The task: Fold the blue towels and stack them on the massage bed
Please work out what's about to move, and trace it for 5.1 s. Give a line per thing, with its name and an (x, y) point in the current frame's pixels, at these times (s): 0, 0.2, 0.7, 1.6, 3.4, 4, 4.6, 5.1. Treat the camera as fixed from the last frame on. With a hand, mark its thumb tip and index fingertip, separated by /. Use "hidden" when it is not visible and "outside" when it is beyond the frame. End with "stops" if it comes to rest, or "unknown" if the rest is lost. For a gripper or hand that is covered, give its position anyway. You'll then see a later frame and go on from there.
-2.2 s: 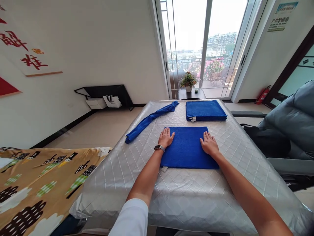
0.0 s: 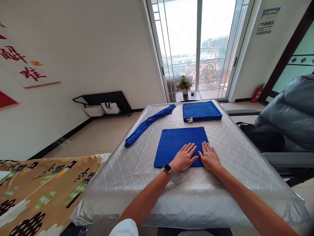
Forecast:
blue towel: (183, 146) (183, 146) (183, 146) (181, 148) (216, 146) (201, 81) (200, 108) (199, 108)
left hand: (196, 158)/(196, 148) (197, 162)/(196, 150) (160, 170)/(161, 160) (173, 172)/(164, 165) (170, 121)/(171, 127) (179, 81)/(179, 81) (184, 117)/(186, 117) (184, 119)/(186, 118)
right hand: (199, 153)/(202, 144) (199, 153)/(202, 144) (200, 153)/(201, 144) (212, 162)/(210, 164) (255, 117)/(246, 116) (224, 72)/(228, 74) (219, 115)/(217, 114) (219, 117)/(217, 116)

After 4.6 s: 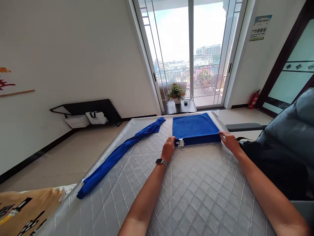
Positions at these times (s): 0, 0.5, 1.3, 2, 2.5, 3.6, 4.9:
blue towel: (124, 147) (124, 147) (124, 147) (124, 147) (124, 150) outside outside
left hand: (174, 139)/(177, 138) (174, 141)/(177, 140) (182, 144)/(184, 139) (161, 156)/(163, 148) (100, 191)/(104, 183) outside outside
right hand: (220, 135)/(217, 133) (220, 137)/(218, 135) (213, 141)/(209, 135) (223, 150)/(220, 140) (268, 220)/(260, 210) outside outside

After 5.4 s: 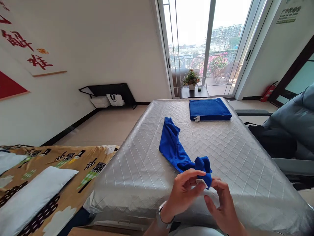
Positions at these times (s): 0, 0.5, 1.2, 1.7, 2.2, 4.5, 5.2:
blue towel: (180, 153) (186, 153) (183, 164) (191, 168) (197, 172) (193, 150) (189, 149)
left hand: (206, 187)/(207, 177) (212, 187)/(222, 180) (106, 147)/(105, 143) unknown
right hand: (206, 192)/(210, 184) (215, 178)/(216, 176) (266, 162)/(265, 153) unknown

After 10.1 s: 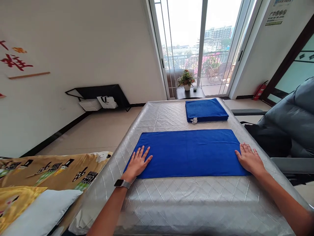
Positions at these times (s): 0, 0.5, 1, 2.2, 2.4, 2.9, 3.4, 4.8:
left hand: (151, 157)/(148, 147) (153, 136)/(151, 132) (152, 136)/(150, 132) (159, 132)/(159, 130) (179, 130)/(184, 128) (222, 144)/(222, 148) (259, 178)/(249, 169) (263, 176)/(259, 169)
right hand: (236, 151)/(239, 144) (178, 142)/(180, 135) (225, 134)/(227, 129) unknown

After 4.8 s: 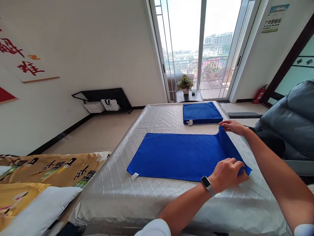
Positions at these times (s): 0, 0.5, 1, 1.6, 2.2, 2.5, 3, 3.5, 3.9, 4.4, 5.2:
blue towel: (185, 155) (184, 155) (179, 156) (167, 161) (168, 159) (167, 156) (163, 150) (163, 146) (175, 143) (208, 145) (186, 157)
left hand: (247, 174)/(245, 168) (249, 173)/(243, 169) (195, 160)/(195, 156) (122, 172)/(124, 173) (126, 171)/(128, 172) (127, 172)/(130, 171) (118, 165)/(118, 165) (102, 142)/(92, 139) (129, 143)/(126, 139) (176, 164)/(179, 158) (154, 176)/(157, 172)
right hand: (221, 125)/(219, 126) (219, 130)/(220, 131) (204, 126)/(203, 124) (145, 134)/(143, 134) (147, 133)/(145, 133) (150, 131)/(148, 130) (163, 124)/(161, 121) (192, 112)/(191, 110) (214, 110)/(211, 107) (198, 95)/(197, 93) (212, 183)/(210, 178)

